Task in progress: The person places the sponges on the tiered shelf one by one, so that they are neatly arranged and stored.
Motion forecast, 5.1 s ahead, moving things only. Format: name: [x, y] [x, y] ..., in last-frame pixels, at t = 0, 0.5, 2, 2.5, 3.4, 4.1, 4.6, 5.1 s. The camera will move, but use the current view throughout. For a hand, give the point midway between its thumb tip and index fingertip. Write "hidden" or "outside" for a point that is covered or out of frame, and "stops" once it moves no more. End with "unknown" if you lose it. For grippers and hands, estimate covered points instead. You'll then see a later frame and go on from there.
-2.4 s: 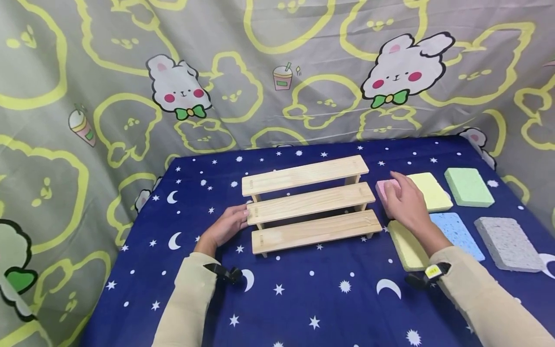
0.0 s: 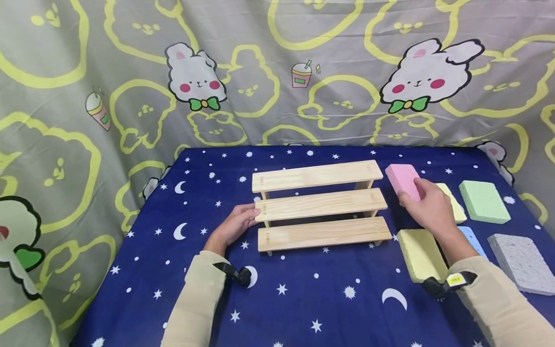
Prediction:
pink sponge: [404, 181] [395, 164] [354, 168] [342, 170] [310, 173] [289, 175] stops
right hand: [414, 185] [403, 167] [359, 173] [348, 175] [314, 176] [293, 178] stops

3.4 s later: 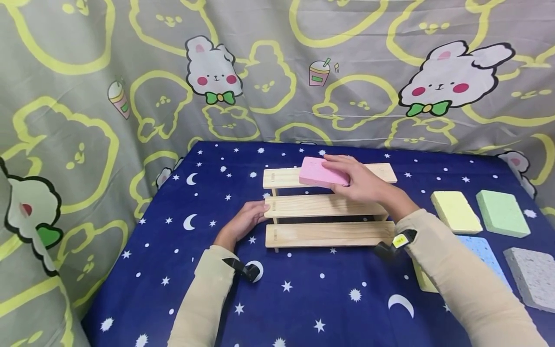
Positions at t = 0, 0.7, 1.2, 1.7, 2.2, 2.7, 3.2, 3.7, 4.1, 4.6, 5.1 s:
pink sponge: [323, 173] [302, 173] stops
pale yellow sponge: [456, 212] [456, 212] [456, 212] [456, 212] [456, 212] [456, 212] [456, 212] [456, 212] [456, 212] [446, 205] [447, 206]
right hand: [328, 175] [306, 176] [305, 176] [305, 177] [329, 178] [369, 175] [403, 181] [418, 190] [426, 191] [439, 194] [449, 198]

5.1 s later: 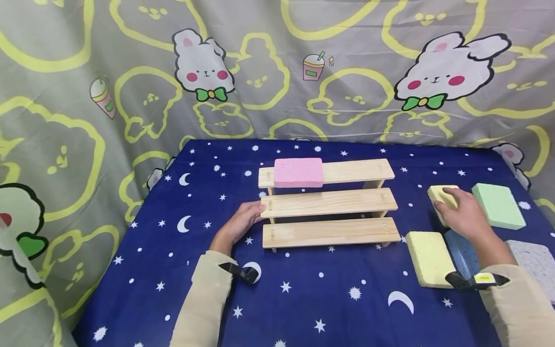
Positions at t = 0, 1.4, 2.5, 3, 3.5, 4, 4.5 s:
pale yellow sponge: [448, 203] [446, 200] [423, 172] [388, 176] [380, 172] [373, 170] [362, 170]
right hand: [446, 193] [452, 199] [426, 174] [392, 180] [383, 176] [374, 174] [362, 173]

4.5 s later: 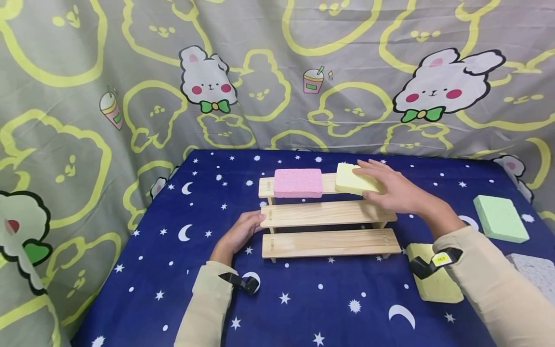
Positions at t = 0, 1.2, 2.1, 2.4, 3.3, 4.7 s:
pale yellow sponge: [360, 179] [347, 181] stops
green sponge: [500, 218] [500, 218] [500, 218] [500, 218] [495, 214] [443, 181]
right hand: [360, 183] [353, 179] [451, 184] [486, 198] [513, 224] [460, 189]

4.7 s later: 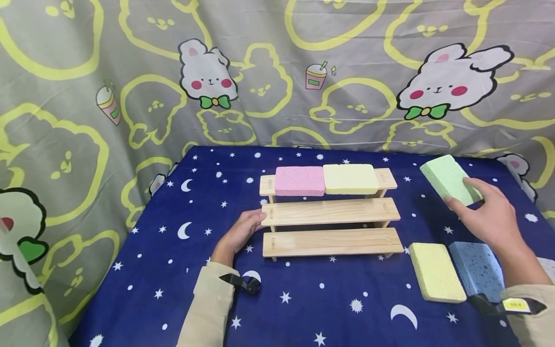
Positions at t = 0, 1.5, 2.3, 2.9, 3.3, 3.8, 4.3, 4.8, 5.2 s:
green sponge: [450, 181] [334, 202] [300, 217] stops
right hand: [465, 188] [348, 213] [310, 227] [312, 220] [312, 219] [314, 219] [323, 222] [357, 224] [392, 224]

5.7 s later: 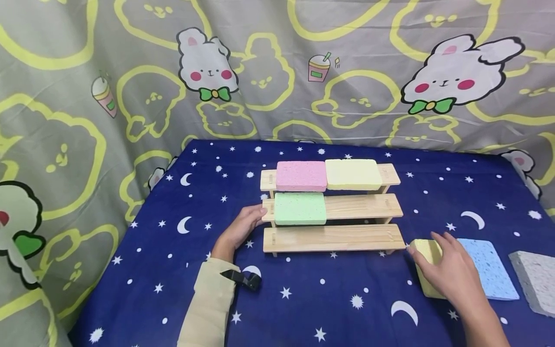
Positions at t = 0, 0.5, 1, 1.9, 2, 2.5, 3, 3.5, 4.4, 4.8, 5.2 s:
yellow sponge: [434, 267] [434, 266] [434, 258] [402, 226] [396, 223] [377, 217] [367, 214] [367, 212] [355, 209] [351, 208] [349, 207]
right hand: [426, 243] [429, 260] [436, 250] [401, 219] [395, 218] [378, 217] [364, 218] [363, 219] [345, 217] stops

